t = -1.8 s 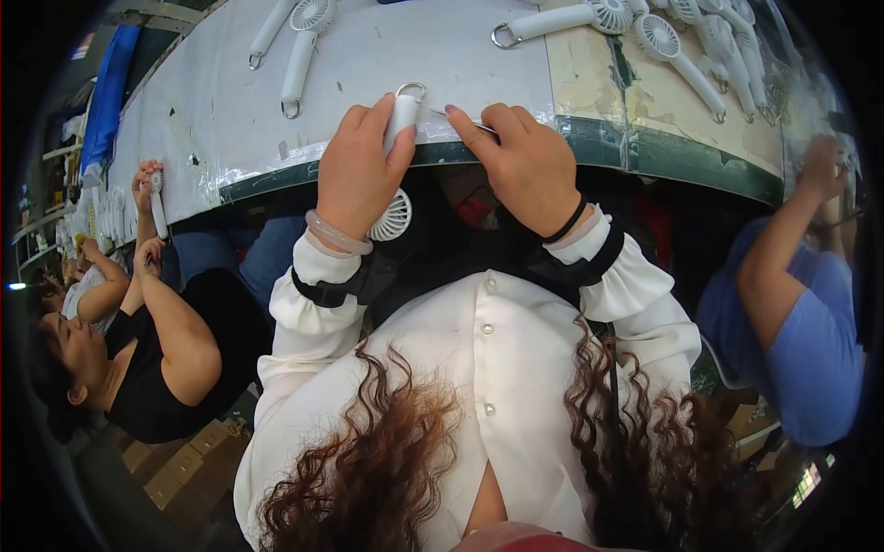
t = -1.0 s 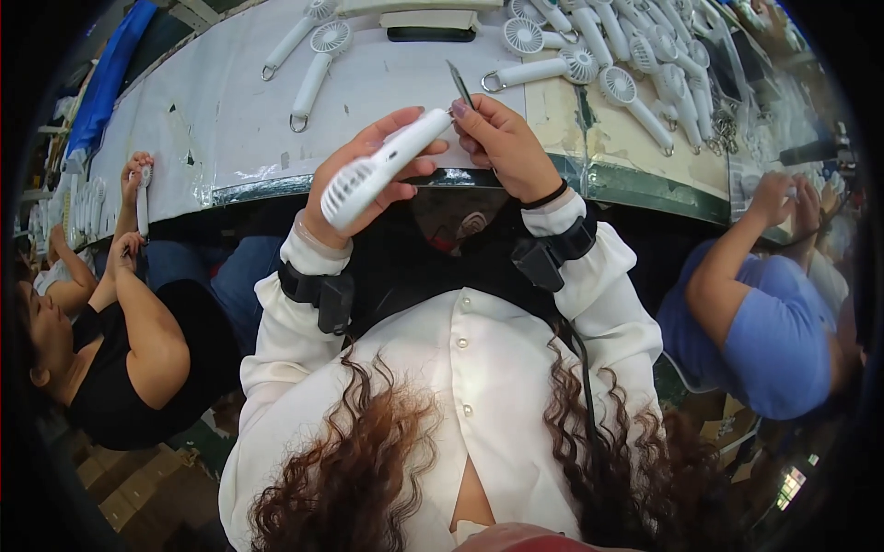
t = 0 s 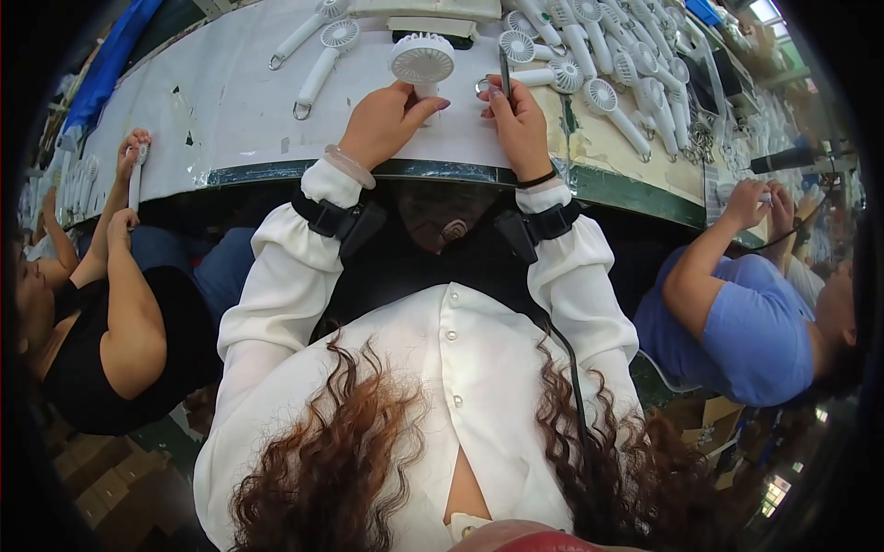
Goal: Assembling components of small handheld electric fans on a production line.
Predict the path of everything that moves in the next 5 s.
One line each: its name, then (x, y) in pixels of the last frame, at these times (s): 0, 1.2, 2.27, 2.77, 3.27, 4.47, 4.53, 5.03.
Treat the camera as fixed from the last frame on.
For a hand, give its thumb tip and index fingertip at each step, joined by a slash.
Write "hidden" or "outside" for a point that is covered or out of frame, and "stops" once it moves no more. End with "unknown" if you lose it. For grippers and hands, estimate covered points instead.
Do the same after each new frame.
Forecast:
left hand: (444, 104)/(420, 103) (449, 95)/(419, 97) (443, 109)/(423, 111) (453, 108)/(419, 106) (449, 107)/(421, 109) (453, 126)/(409, 120) (450, 128)/(406, 117) (409, 160)/(374, 133)

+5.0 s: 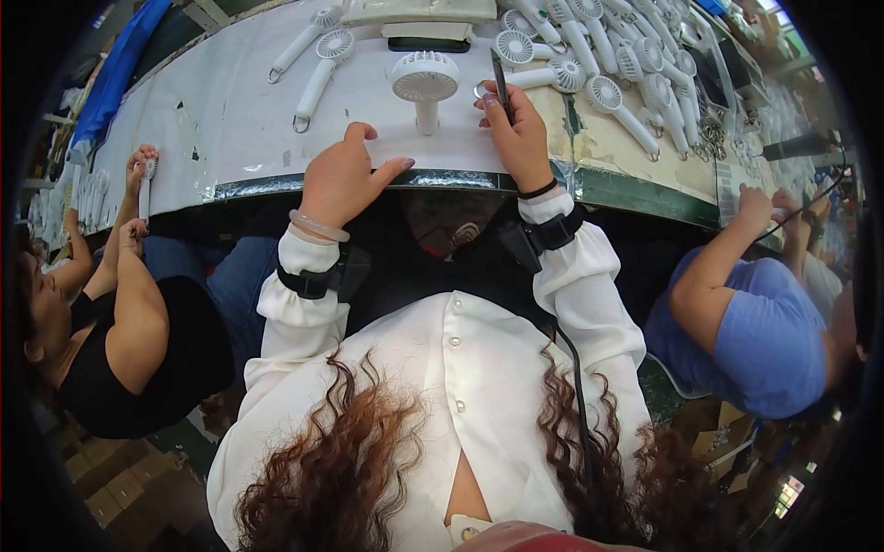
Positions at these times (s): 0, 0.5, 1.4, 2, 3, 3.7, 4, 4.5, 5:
white handheld fan: (425, 90) (425, 90) (210, 94) (196, 97) stops
slim metal utility knife: (500, 81) (502, 85) (506, 92) (503, 88) (466, 103) (463, 105) (461, 112) (454, 104) (493, 95)
white handheld fan: (320, 76) (320, 76) (320, 76) (324, 66) (388, 69) (385, 98) (380, 90) (382, 77) (401, 89)
left hand: (405, 165)/(369, 139) (410, 164)/(377, 140) (207, 111)/(205, 100) (334, 83)/(313, 76) (399, 73)/(410, 63) (390, 91)/(391, 85) (381, 88)/(383, 83) (402, 88)/(385, 75) (425, 115)/(404, 84)

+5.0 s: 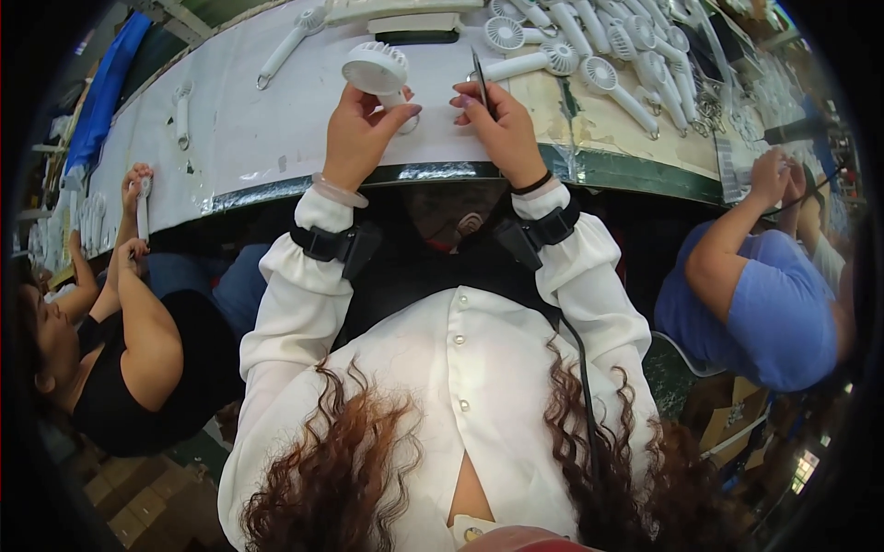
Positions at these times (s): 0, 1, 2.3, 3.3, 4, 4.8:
slim metal utility knife: (481, 83) (430, 72) (367, 115) (324, 134) stops
white handheld fan: (383, 86) (378, 114) (315, 129) (285, 165) stops
white handheld fan: (530, 63) (530, 63) (509, 69) (297, 69) (282, 80) (282, 80)
white handheld fan: (617, 92) (617, 92) (519, 46) (290, 66) stops
white handheld fan: (517, 34) (517, 34) (517, 34) (517, 34) (446, 67) (439, 74)
white handheld fan: hidden hidden outside outside outside (484, 47)
left hand: (411, 110)/(388, 80) (423, 119)/(429, 110) (362, 125)/(375, 112) (321, 145)/(326, 132) (318, 143)/(325, 132) unknown
right hand: (464, 102)/(454, 91) (444, 99)/(435, 73) (511, 67)/(531, 58) (324, 79)/(330, 58) (458, 77)/(457, 61) (483, 89)/(493, 54)

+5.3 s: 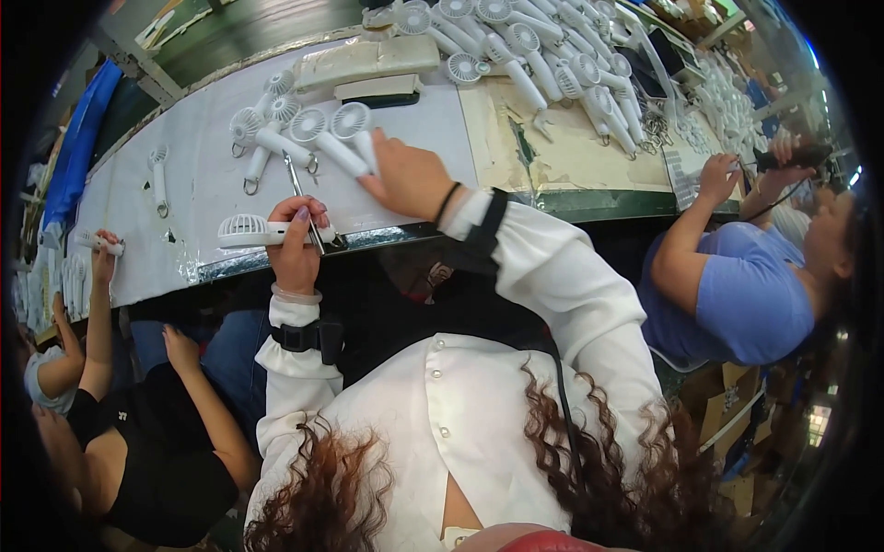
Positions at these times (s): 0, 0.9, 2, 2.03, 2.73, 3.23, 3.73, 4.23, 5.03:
slim metal utility knife: (303, 201) (303, 203) (310, 202) (311, 202) (303, 200) (312, 195) (334, 190) (303, 195) (442, 126)
white handheld fan: (268, 233) (269, 230) (272, 226) (271, 226) (266, 225) (274, 218) (295, 209) (268, 223) (306, 173)
white handheld fan: (330, 144) (248, 161) stops
white handheld fan: (360, 139) (270, 137) stops
pair of white handheld fans: (605, 108) (597, 103) (400, 139) (399, 137) (356, 146) (327, 130) (331, 127) (291, 129) (286, 138)
left hand: (300, 213)/(306, 200) (299, 211)/(307, 200) (304, 211)/(311, 198) (305, 210)/(312, 198) (300, 207)/(304, 194) (310, 202)/(313, 191) (340, 202)/(343, 191) (304, 206)/(306, 190) (331, 152)/(337, 128)
right hand: (362, 182)/(380, 133) (593, 125)/(606, 111) (429, 175)/(429, 162) (416, 172)/(417, 157) (358, 176)/(370, 133) (325, 153)/(340, 123) (344, 147)/(356, 134) (300, 144)/(305, 150) (447, 118)/(421, 122)

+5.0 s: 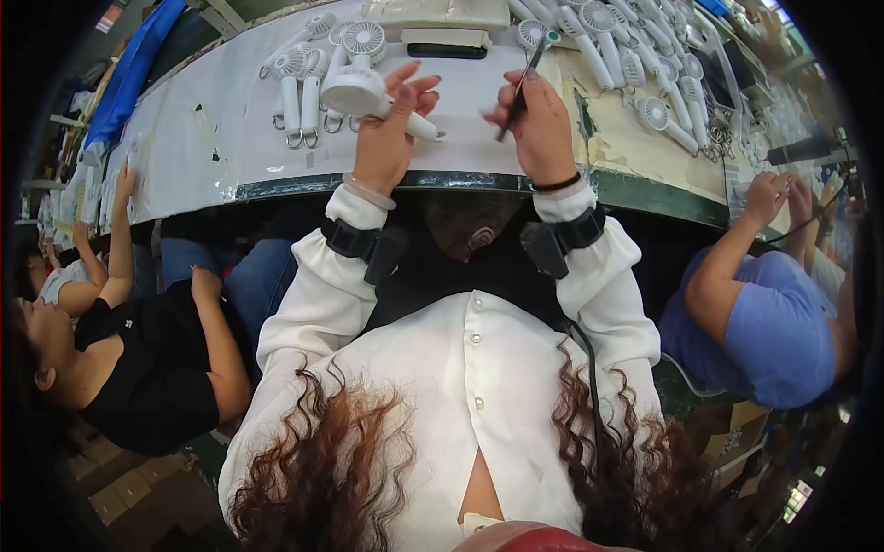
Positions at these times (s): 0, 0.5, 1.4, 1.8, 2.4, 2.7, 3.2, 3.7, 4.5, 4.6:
slim metal utility knife: (522, 86) (468, 108) (482, 89) (470, 95) (463, 131) (451, 136) (448, 141) (445, 145) (474, 132) (473, 128)
white handheld fan: (378, 105) (371, 125) (437, 175) (435, 179) (414, 175) (411, 178) (411, 180) (409, 181) (409, 189) (411, 189)
left hand: (409, 88)/(416, 69) (383, 103)/(406, 79) (430, 180)/(449, 147) (421, 180)/(440, 150) (425, 174)/(413, 140) (422, 176)/(409, 143) (420, 179)/(410, 146) (418, 180)/(410, 146) (421, 182)/(419, 149) (423, 183)/(422, 147)
right hand: (527, 79)/(502, 78) (465, 116)/(452, 127) (461, 110)/(453, 108) (456, 115)/(449, 115) (487, 153)/(472, 129) (481, 160)/(460, 133) (479, 166)/(458, 139) (475, 174)/(452, 146) (473, 147)/(470, 123) (469, 144)/(465, 125)

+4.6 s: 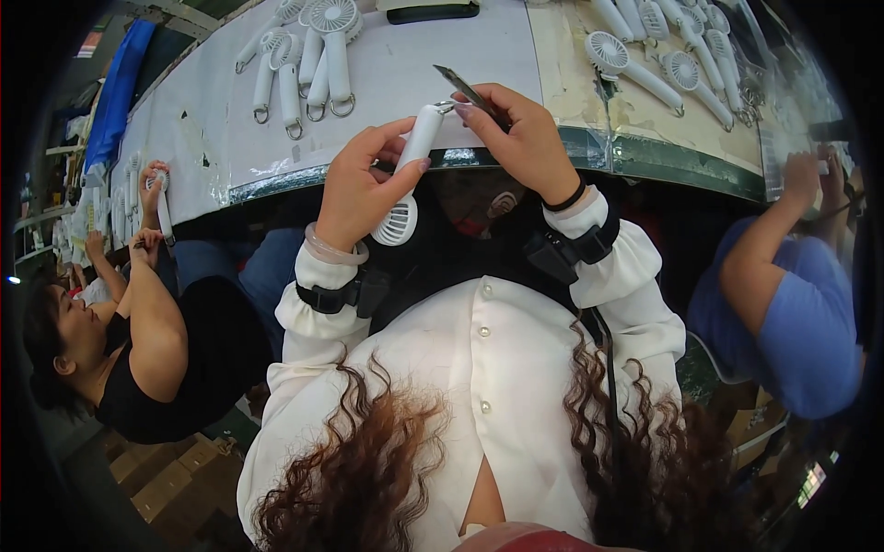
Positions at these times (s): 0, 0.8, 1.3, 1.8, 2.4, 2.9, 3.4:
slim metal utility knife: (471, 97) (499, 77) (464, 46) (511, 55) (530, 51) (529, 54) (528, 58)
white handheld fan: (410, 172) (397, 131) (352, 72) (393, 67) (416, 65) (421, 66) (437, 38)
left hand: (422, 165)/(417, 125) (387, 129)/(427, 105) (371, 68)/(387, 57) (419, 91)/(414, 73) (441, 92)/(424, 78) (444, 94)/(424, 87) (460, 72)/(437, 63)
right hand: (469, 116)/(462, 95) (484, 86)/(467, 99) (457, 66)/(442, 58) (493, 69)/(478, 60) (522, 59)/(495, 52) unknown

